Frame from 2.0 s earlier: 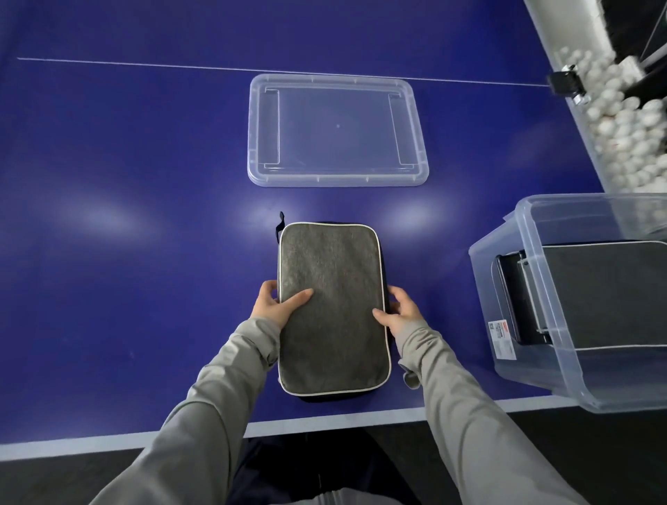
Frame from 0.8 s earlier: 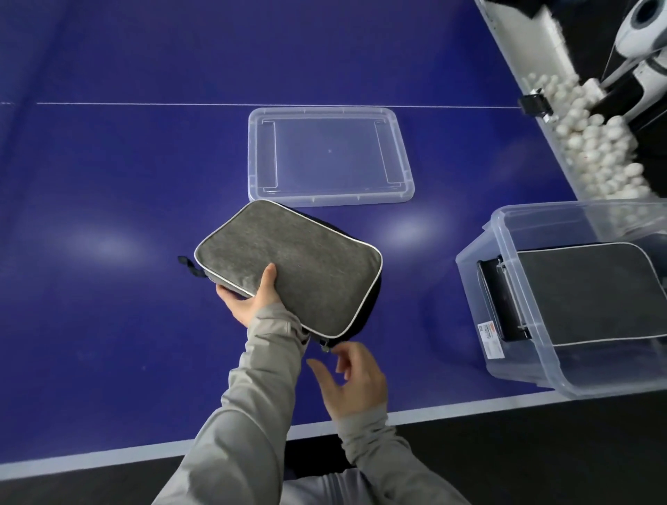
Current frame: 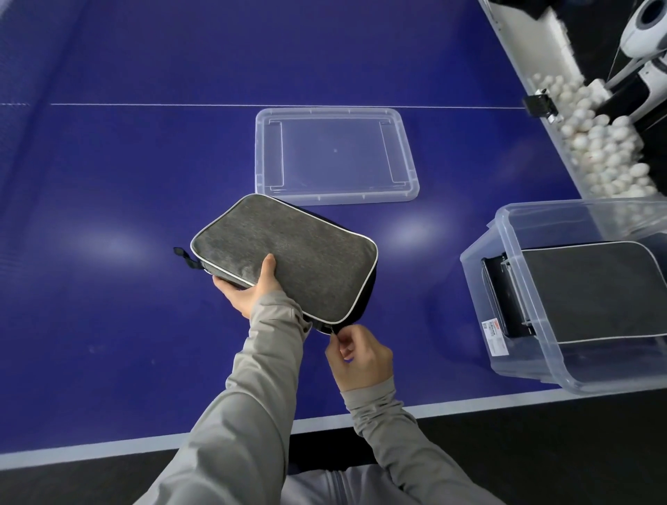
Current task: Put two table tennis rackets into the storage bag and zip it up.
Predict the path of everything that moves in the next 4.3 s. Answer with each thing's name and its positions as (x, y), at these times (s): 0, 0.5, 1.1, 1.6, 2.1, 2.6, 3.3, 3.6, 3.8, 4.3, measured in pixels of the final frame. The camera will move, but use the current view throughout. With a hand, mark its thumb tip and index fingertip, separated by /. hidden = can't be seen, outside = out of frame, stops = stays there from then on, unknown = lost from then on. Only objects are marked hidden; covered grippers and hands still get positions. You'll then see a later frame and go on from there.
gray zippered racket bag: (286, 259) (296, 271) (317, 290) (309, 293) (297, 320) (289, 333) (303, 339) (308, 305) (323, 287) (412, 281)
left hand: (271, 253)/(219, 268) (272, 257)/(234, 254) (290, 275)/(270, 246) (287, 284)/(270, 235) (286, 314)/(282, 237) (296, 321)/(315, 251) (307, 326)/(310, 261) (297, 293)/(277, 241) (295, 271)/(283, 238) (379, 250)/(369, 228)
right hand: (334, 339)/(340, 344) (391, 303)/(400, 307) (390, 279)/(395, 281) (388, 252)/(391, 253) (390, 244)/(389, 241) (365, 246)/(363, 241) (371, 247)/(373, 236) (383, 266)/(396, 244) (371, 271)/(382, 247) (461, 265)/(469, 244)

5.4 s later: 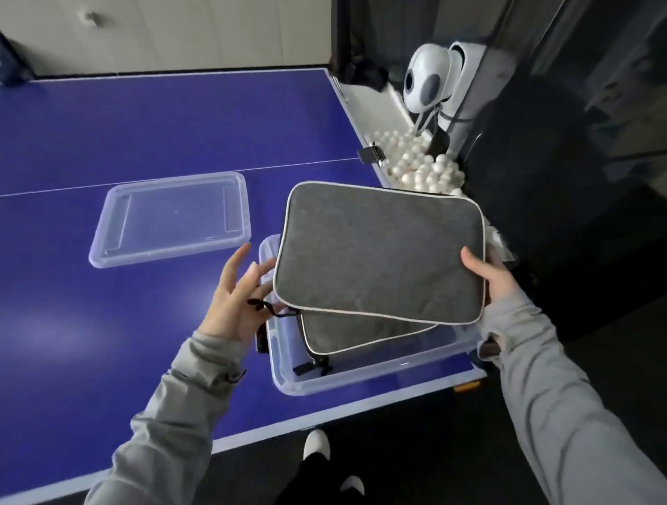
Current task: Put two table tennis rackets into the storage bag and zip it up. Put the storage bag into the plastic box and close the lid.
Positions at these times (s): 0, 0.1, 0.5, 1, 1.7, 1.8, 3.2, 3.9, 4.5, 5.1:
gray zippered racket bag: (380, 253) (386, 265) (381, 285) (366, 297) (366, 299) (367, 298) hidden (365, 286) stops
clear plastic box lid: (173, 217) (173, 217) (173, 217) (173, 217) (173, 217) (173, 217) (173, 217) (173, 211) (177, 179) (309, 215)
left hand: (265, 264)/(256, 243) (302, 273)/(277, 239) (329, 307)/(302, 268) (338, 321)/(298, 291) (336, 326)/(294, 298) (335, 324)/(292, 293) (113, 237)/(81, 229) (119, 237)/(96, 237) (108, 208)/(74, 202) (243, 258)/(197, 252)
right hand: (457, 250)/(454, 234) (454, 249)/(454, 235) (433, 259)/(436, 244) (408, 277)/(419, 262) (406, 289)/(418, 271) (407, 288)/(421, 264) (239, 219)/(257, 211) (243, 216)/(255, 207) (261, 187)/(277, 178) (404, 213)/(414, 199)

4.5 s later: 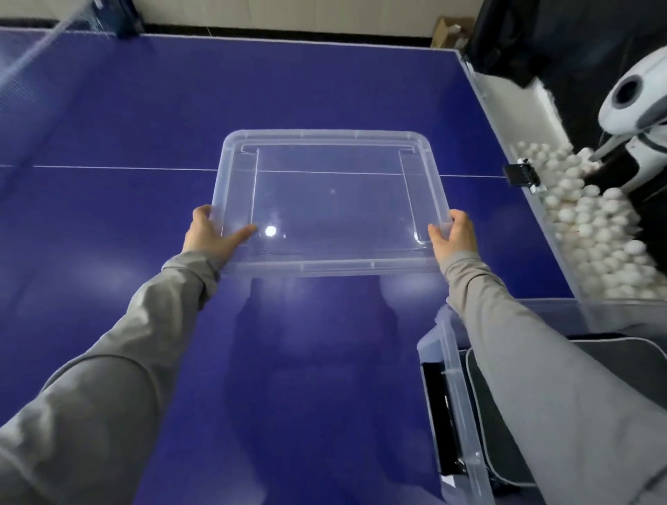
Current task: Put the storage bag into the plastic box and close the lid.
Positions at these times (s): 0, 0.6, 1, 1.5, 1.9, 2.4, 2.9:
clear plastic box lid: (331, 198) (540, 300) (628, 403) (621, 422) (608, 420) (588, 406) (603, 416)
left hand: (254, 227)/(213, 211) (455, 356)/(385, 328) (544, 459)/(464, 413) (527, 474)/(456, 430) (511, 465)/(442, 424) (497, 434)/(449, 434) (528, 453)/(451, 421)
right hand: (432, 224)/(450, 213) outside outside outside outside outside outside

